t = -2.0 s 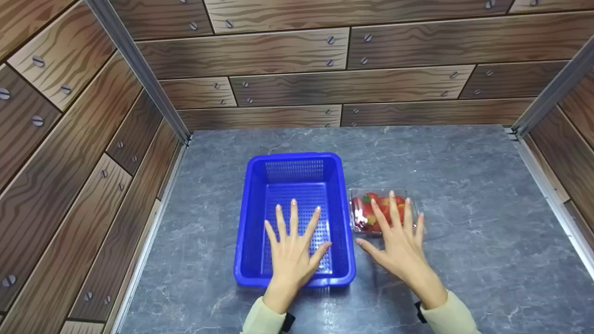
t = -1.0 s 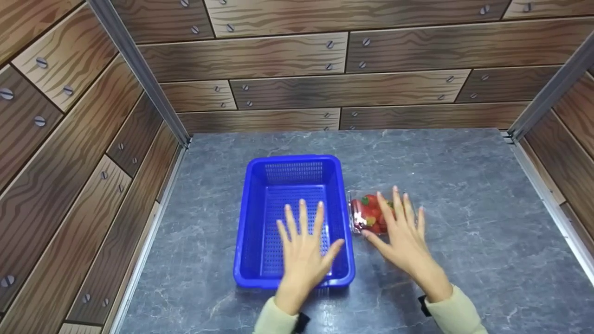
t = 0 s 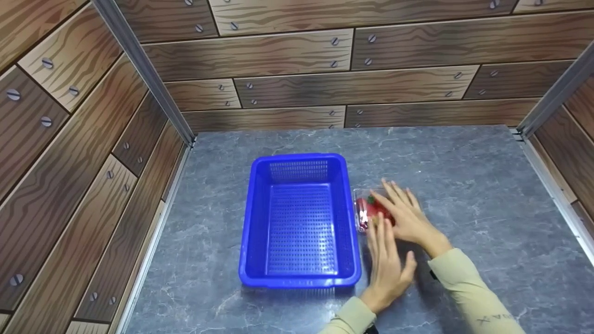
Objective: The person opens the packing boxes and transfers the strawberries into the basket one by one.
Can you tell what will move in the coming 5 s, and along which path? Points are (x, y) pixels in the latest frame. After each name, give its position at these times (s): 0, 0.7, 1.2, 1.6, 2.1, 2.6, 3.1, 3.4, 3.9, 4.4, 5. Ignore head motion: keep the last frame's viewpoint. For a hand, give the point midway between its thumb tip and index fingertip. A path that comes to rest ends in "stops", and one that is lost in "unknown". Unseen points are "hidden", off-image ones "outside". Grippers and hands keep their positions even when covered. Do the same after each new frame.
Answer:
left hand: (403, 238) (367, 231) (367, 227) (367, 227) (365, 226) (368, 228) (371, 237) (371, 237) (370, 238) (369, 234) (384, 249)
right hand: (380, 212) (380, 217) (381, 217) (382, 217) (381, 215) (380, 214) (384, 203) (385, 190) (398, 163) (410, 168) (408, 180)

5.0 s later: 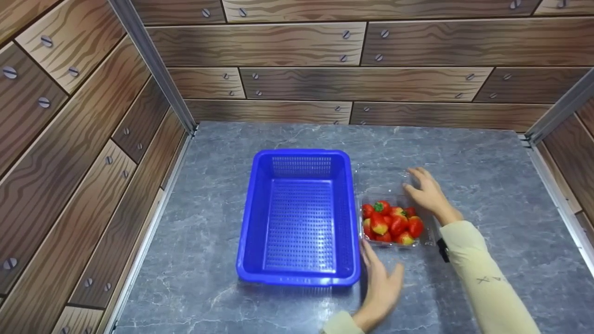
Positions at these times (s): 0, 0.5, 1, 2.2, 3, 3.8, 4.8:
red strawberry with yellow top: (379, 224) (379, 224) (379, 224) (379, 223) (373, 208) (316, 194) (277, 220)
left hand: (384, 250) (349, 217) (265, 199) (260, 211) stops
right hand: (412, 181) (414, 178) (413, 181) (380, 225) (372, 210) (319, 199) (283, 226)

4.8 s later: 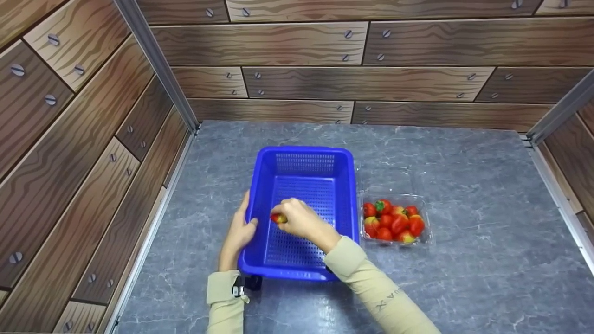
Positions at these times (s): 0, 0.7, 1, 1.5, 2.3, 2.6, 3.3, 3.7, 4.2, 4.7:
red strawberry with yellow top: (278, 218) (274, 244) (273, 248) (276, 251) stops
right hand: (284, 224) (281, 248) (282, 250) (283, 253) (293, 225) (308, 211) (361, 191) (390, 203) (403, 221) (398, 225)

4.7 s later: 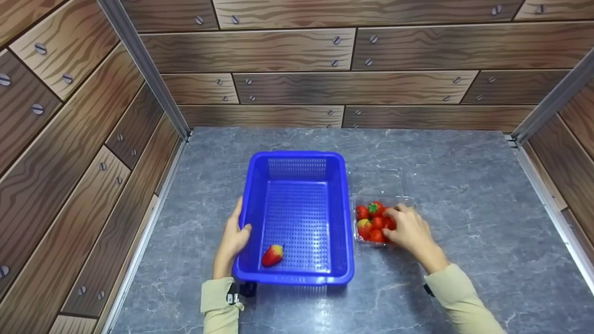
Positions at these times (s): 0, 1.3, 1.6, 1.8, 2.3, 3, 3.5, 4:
red strawberry with green leaves: (391, 225) (388, 222) (381, 220) (378, 218) (361, 213) (328, 217) (312, 245) (309, 259)
right hand: (391, 226) (388, 225) (382, 223) (378, 221) (360, 215) (329, 221) (315, 248) (317, 263)

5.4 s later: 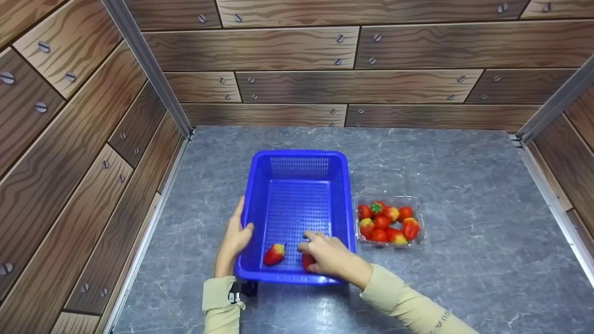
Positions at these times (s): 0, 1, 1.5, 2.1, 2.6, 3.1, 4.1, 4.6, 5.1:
red strawberry with yellow top: (410, 228) (410, 228) (410, 228) (410, 228) (410, 226) (406, 227) (407, 223) (408, 214) (397, 202)
right hand: (313, 261) (348, 207) (385, 199) (408, 214) (412, 227) (406, 233) (410, 233) (409, 223) (398, 210)

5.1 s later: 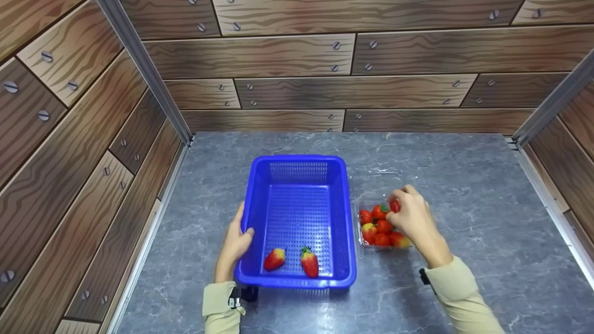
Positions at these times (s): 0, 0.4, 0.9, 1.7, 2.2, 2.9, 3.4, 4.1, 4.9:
red strawberry with yellow top: (395, 205) (376, 196) (338, 198) (314, 224) (313, 235) stops
right hand: (396, 213) (378, 203) (342, 203) (320, 230) (323, 238) (321, 241) (316, 240) (310, 230) (366, 204)

